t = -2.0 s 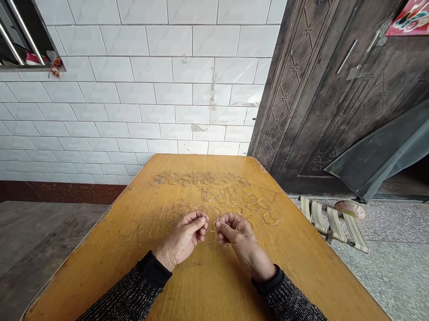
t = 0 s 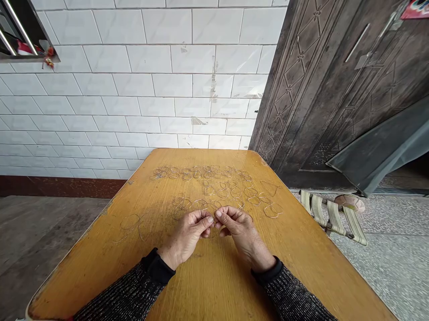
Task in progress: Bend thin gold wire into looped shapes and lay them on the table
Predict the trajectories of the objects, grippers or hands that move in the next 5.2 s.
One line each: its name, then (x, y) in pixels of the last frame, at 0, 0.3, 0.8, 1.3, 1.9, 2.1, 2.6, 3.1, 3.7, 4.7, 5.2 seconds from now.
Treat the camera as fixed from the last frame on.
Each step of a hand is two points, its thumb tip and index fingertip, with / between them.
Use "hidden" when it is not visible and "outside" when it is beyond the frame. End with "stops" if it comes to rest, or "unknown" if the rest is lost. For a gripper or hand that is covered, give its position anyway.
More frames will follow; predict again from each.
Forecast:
left hand: (214, 218)/(215, 223) (215, 218)/(216, 223) (215, 221)/(213, 219) (207, 212)/(207, 217) (207, 210)/(209, 217) (209, 211)/(211, 221) (208, 216)/(210, 220) (208, 220)/(212, 223) (207, 221)/(207, 231) (209, 213)/(210, 226) (212, 216)/(215, 222)
right hand: (217, 212)/(217, 220) (219, 212)/(218, 220) (223, 208)/(222, 215) (223, 206)/(219, 213) (217, 214)/(213, 212) (217, 213)/(212, 212) (216, 213)/(215, 221) stops

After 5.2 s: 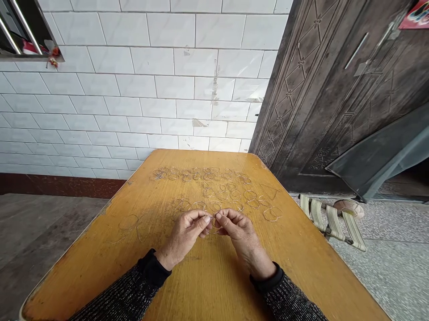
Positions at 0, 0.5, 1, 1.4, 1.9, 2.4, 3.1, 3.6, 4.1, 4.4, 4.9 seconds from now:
looped thin gold wire: (213, 219) (213, 219) (214, 218) (210, 223) (210, 225) (210, 229) (208, 224) (207, 227) (210, 222) (210, 221) (210, 224)
left hand: (211, 218)/(214, 224) (210, 217)/(211, 223) (212, 221)/(213, 214) (210, 219)/(210, 219) (210, 223)/(211, 220) (209, 225)/(207, 225) (206, 219)/(202, 215) (206, 222)/(203, 218) (206, 219)/(205, 214) (210, 223)/(208, 218) (211, 223)/(205, 221)
right hand: (217, 214)/(217, 224) (221, 210)/(217, 215) (215, 216)/(220, 225) (212, 222)/(216, 231) (211, 224)/(215, 233) (211, 227)/(213, 234) (210, 223)/(211, 226) (209, 226)/(211, 231) (211, 219)/(214, 224) (210, 220)/(211, 220) (211, 220)/(214, 226)

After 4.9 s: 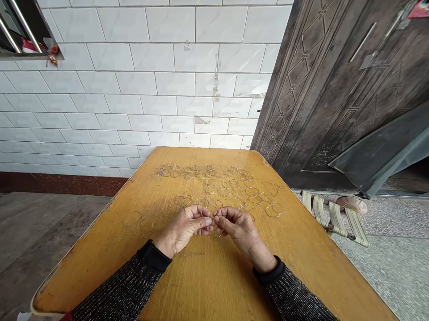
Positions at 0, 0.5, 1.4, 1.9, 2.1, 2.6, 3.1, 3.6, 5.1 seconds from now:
left hand: (213, 219)/(208, 218) (213, 219)/(209, 217) (213, 225)/(204, 220) (204, 214)/(196, 210) (205, 215)/(198, 210) (205, 214)/(198, 212) (206, 214)/(201, 209) (208, 212)/(205, 209) (140, 202)/(143, 200)
right hand: (214, 216)/(217, 222) (213, 220)/(214, 221) (214, 227)/(209, 223) (212, 222)/(211, 220) (214, 224)/(211, 222) (210, 221)/(212, 225) (210, 222)/(214, 225) (214, 214)/(216, 218) (219, 210)/(221, 221)

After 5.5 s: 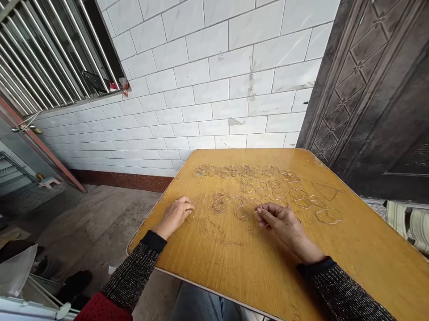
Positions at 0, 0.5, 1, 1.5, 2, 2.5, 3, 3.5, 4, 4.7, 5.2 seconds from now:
looped thin gold wire: (244, 210) (244, 211) (250, 209) (253, 208) (255, 211) (251, 208) (256, 209) (251, 207) stops
curved thin gold wire strand: (192, 212) (192, 192) (252, 202) (252, 198) (254, 207) (249, 202) (255, 206) (248, 199) (253, 204) stops
left hand: (190, 212)/(196, 211) (188, 192)/(190, 192) (248, 204)/(255, 208) (254, 210)/(252, 209) (252, 214)/(255, 214) (242, 199)/(244, 200) (250, 205)/(252, 208) (244, 199)/(244, 198) (250, 206)/(253, 207) (251, 207)/(254, 204) (252, 204)/(253, 210)
right hand: (256, 208)/(258, 220) (253, 209)/(255, 220) (255, 206)/(254, 211) (257, 202)/(259, 208) (262, 202)/(260, 207) (264, 202)/(258, 208) (264, 200)/(262, 204) (262, 203)/(260, 202) (260, 207)/(253, 206) (257, 207)/(253, 208) (256, 208)/(253, 211)

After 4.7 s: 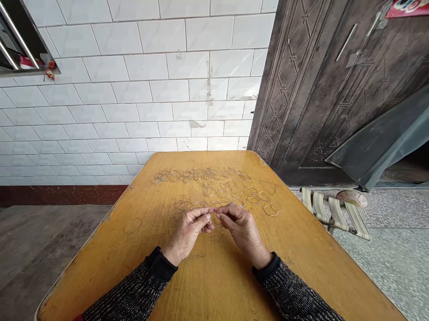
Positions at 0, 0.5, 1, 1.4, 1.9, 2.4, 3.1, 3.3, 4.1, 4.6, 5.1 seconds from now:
looped thin gold wire: (214, 217) (214, 218) (212, 219) (212, 217) (213, 219) (216, 220) (215, 221) (216, 222) (217, 225) (223, 217) (215, 211)
left hand: (212, 216)/(215, 211) (213, 212)/(214, 218) (213, 214)/(213, 221) (209, 214)/(208, 218) (213, 220)/(210, 226) (217, 224)/(216, 234) (216, 225)/(214, 233) (215, 227)/(212, 237) (217, 234)/(216, 244) (224, 221)/(224, 218) (213, 205)/(210, 205)
right hand: (218, 214)/(214, 215) (217, 215)/(214, 219) (216, 216)/(211, 220) (224, 207)/(219, 196) (230, 205)/(220, 208) (233, 199)/(229, 199) (231, 212)/(223, 201) (229, 213)/(220, 202) (230, 216)/(218, 204) (241, 204)/(229, 190) (228, 211)/(219, 197)

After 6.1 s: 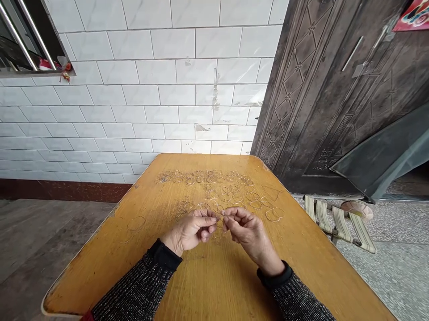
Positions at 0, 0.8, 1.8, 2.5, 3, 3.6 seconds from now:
looped thin gold wire: (219, 215) (218, 222) (215, 218) (221, 226) (223, 225) (222, 228)
curved thin gold wire strand: (215, 209) (216, 215) (212, 209) (216, 219) stops
left hand: (218, 220)/(215, 221) (219, 221)/(214, 221) (216, 214)/(212, 221) (227, 236)/(224, 240) (225, 234)/(222, 237) (226, 243)/(223, 246)
right hand: (223, 218)/(223, 218) (226, 224)/(217, 222) (215, 225)/(217, 220) (227, 213)/(225, 218) (229, 219)/(225, 225) (223, 219)/(226, 228)

